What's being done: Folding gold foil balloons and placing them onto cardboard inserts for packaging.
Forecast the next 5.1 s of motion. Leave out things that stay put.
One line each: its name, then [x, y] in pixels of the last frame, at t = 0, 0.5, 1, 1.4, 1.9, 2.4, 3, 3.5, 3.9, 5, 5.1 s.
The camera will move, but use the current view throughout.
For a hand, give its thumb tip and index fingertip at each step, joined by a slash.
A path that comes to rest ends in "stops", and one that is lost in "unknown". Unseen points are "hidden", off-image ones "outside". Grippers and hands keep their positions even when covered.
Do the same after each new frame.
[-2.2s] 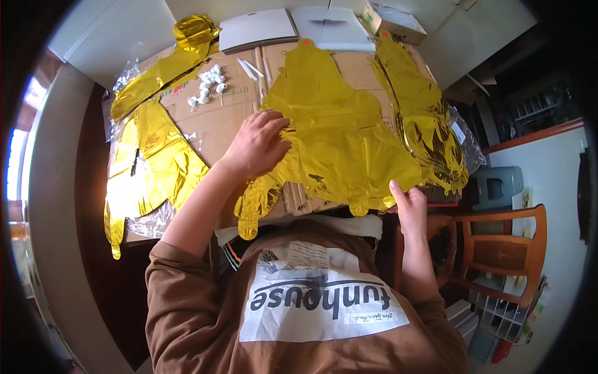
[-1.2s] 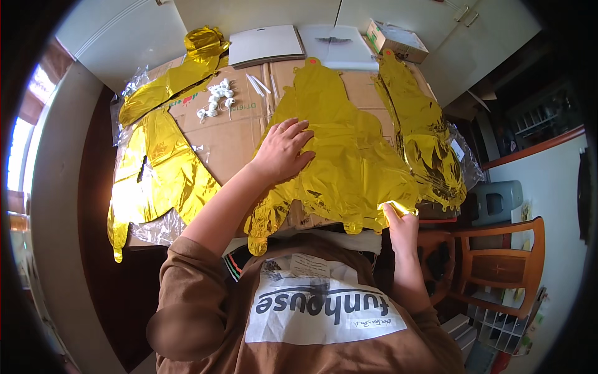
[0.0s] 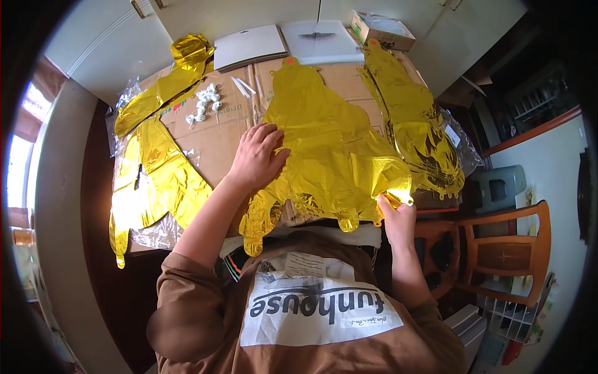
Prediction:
gold foil letter balloon: [316, 150] [315, 149] [318, 148] [319, 148] [319, 147] [319, 145] [317, 139] [317, 139] [316, 140] [309, 138] [308, 138]
left hand: [285, 152]/[281, 132] [280, 145]/[276, 128] [305, 170]/[309, 147] [302, 169]/[310, 147] [301, 170]/[310, 146] [302, 165]/[309, 145] [332, 172]/[348, 159] [332, 173]/[347, 160] stops
right hand: [381, 196]/[381, 199] [380, 194]/[381, 197] [381, 193]/[380, 196] [339, 211]/[343, 199] [352, 185]/[347, 171] [347, 188]/[344, 172] [358, 194]/[350, 174] [367, 216]/[363, 195] [359, 220]/[353, 208] [349, 116]/[356, 107] [339, 119]/[342, 105]

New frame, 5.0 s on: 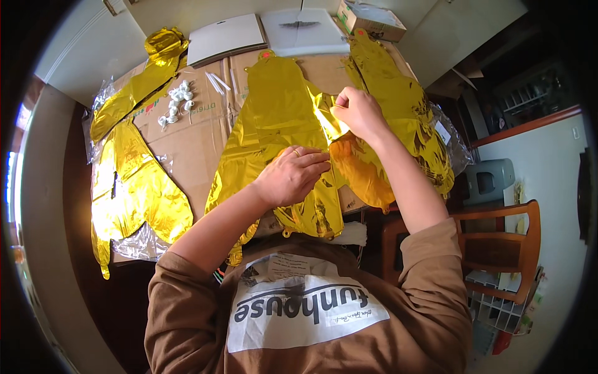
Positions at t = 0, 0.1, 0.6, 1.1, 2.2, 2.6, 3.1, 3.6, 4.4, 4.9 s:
left hand: [315, 176]/[327, 165] [316, 176]/[327, 165] [314, 173]/[328, 163] [299, 115]/[308, 103] [255, 147]/[259, 130] [257, 160]/[257, 141] [258, 162]/[258, 140] [255, 166]/[254, 143] [282, 151]/[280, 123] [305, 184]/[301, 135]
right hand: [332, 111]/[339, 101] [321, 115]/[324, 100] [318, 133]/[311, 121] [315, 135]/[309, 120] [322, 136]/[318, 130] [322, 145]/[316, 128] [324, 145]/[318, 128] [321, 145]/[315, 129] [320, 145]/[314, 129] [323, 143]/[319, 126]

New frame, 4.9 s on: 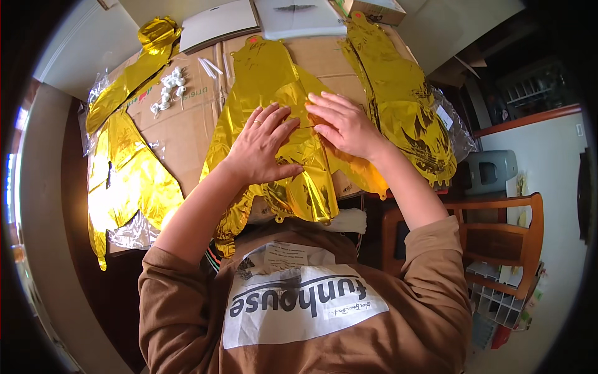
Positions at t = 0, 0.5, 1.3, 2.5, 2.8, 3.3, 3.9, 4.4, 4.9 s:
left hand: [300, 168]/[295, 118] [299, 168]/[295, 118] [291, 161]/[294, 118] [284, 157]/[285, 118] [276, 145]/[284, 110] [299, 103]/[302, 83] [296, 94]/[297, 71] stops
right hand: [318, 126]/[314, 109] [379, 175]/[402, 169] [341, 144]/[341, 131] [314, 143]/[308, 119] [312, 144]/[308, 119] [309, 146]/[307, 120] [310, 148]/[308, 121] [340, 194]/[326, 168] [310, 143]/[306, 129]

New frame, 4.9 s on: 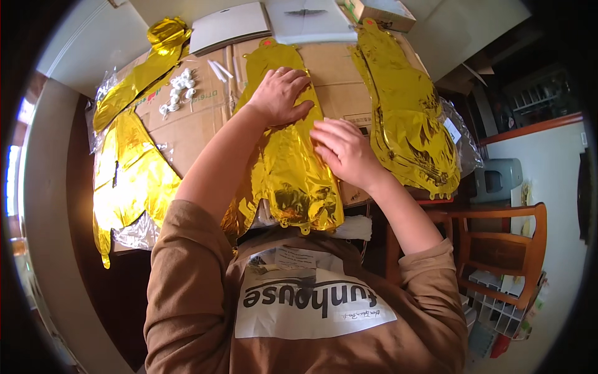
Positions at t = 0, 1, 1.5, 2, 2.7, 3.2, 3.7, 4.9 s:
gold foil letter balloon: [289, 133] [281, 147] [287, 139] [290, 136] [288, 133] [284, 132] [282, 130] [292, 132]
left hand: [309, 102]/[308, 79] [229, 238]/[230, 235] [300, 217]/[305, 203] [271, 155]/[269, 122] [266, 155]/[268, 121] [263, 155]/[257, 119] [260, 155]/[254, 118] [270, 151]/[263, 112]
right hand: [319, 151]/[316, 137] [321, 156]/[313, 141] [325, 153]/[314, 137] [323, 155]/[313, 141] [280, 186]/[271, 171] [283, 190]/[268, 175] [278, 198]/[263, 182] [289, 202]/[270, 186]

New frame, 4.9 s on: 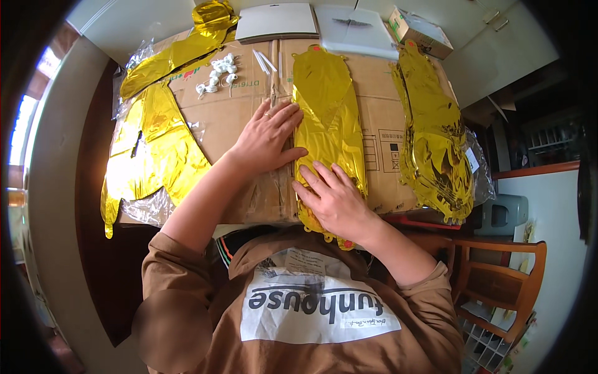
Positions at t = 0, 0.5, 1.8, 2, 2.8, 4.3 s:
gold foil letter balloon: [329, 136] [328, 135] [322, 130] [318, 128] [318, 155] [342, 139]
printed FALL cardboard insert: [276, 21] [276, 21] [276, 21] [272, 21] [317, 23] [345, 188]
left hand: [303, 150]/[302, 111] [298, 137]/[293, 98] [308, 126]/[304, 77] [306, 124]/[300, 77] [263, 95]/[251, 65] [321, 190]/[335, 174]
right hand: [313, 203]/[298, 184] [313, 206]/[296, 186] [282, 31]/[285, 19] [281, 39]/[280, 31] [350, 30]/[353, 30] [358, 247]/[351, 241]

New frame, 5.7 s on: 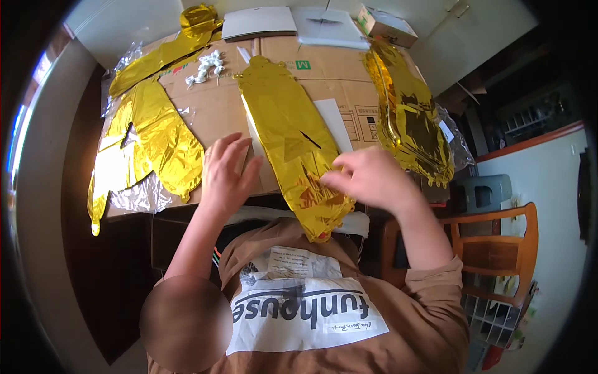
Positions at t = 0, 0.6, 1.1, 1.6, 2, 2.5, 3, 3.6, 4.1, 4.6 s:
gold foil letter balloon: [292, 142] [312, 133] [311, 132] [312, 134] [313, 134] [314, 128] [313, 126] [316, 125] [316, 126] [312, 128]
left hand: [258, 160]/[251, 140] [285, 153]/[284, 115] [283, 163]/[286, 129] [286, 167]/[291, 131] [285, 167]/[289, 129] [282, 157]/[288, 121] [273, 92]/[272, 69] [285, 141]/[289, 119] [282, 108]/[283, 92] [278, 109]/[276, 91]
right hand: [328, 178]/[341, 166] [333, 157]/[336, 132] [336, 157]/[338, 132] [343, 158]/[342, 132] [341, 163]/[343, 136] [297, 197]/[290, 174] [299, 193]/[291, 175] [302, 193]/[290, 175] stops

